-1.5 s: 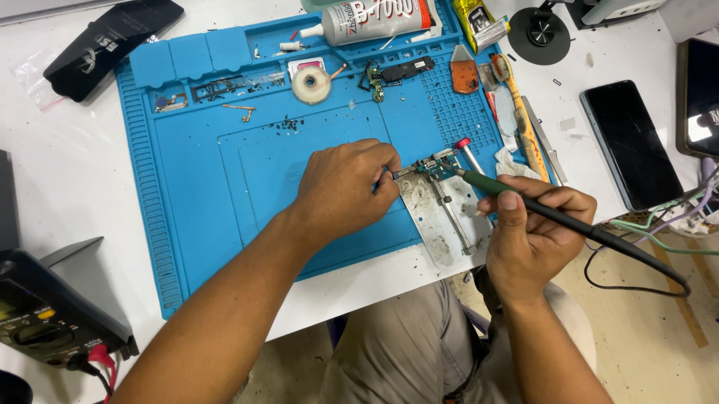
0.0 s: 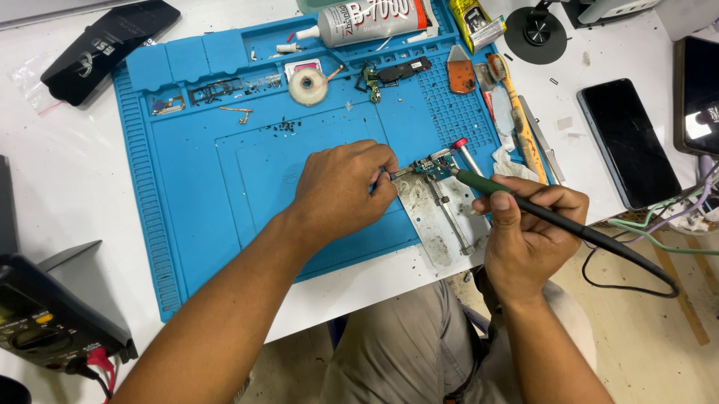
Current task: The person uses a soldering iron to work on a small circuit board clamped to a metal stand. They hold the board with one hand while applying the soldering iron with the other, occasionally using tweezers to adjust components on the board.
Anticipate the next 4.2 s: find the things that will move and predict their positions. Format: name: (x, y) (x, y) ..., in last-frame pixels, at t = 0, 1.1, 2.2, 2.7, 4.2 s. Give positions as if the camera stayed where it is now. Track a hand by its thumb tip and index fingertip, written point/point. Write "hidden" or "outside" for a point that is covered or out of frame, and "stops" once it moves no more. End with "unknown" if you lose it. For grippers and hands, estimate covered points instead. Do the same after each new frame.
left hand: (380, 176)/(391, 176) (380, 175)/(387, 176) (381, 175)/(389, 177) (379, 176)/(392, 175) (376, 188)/(381, 188)

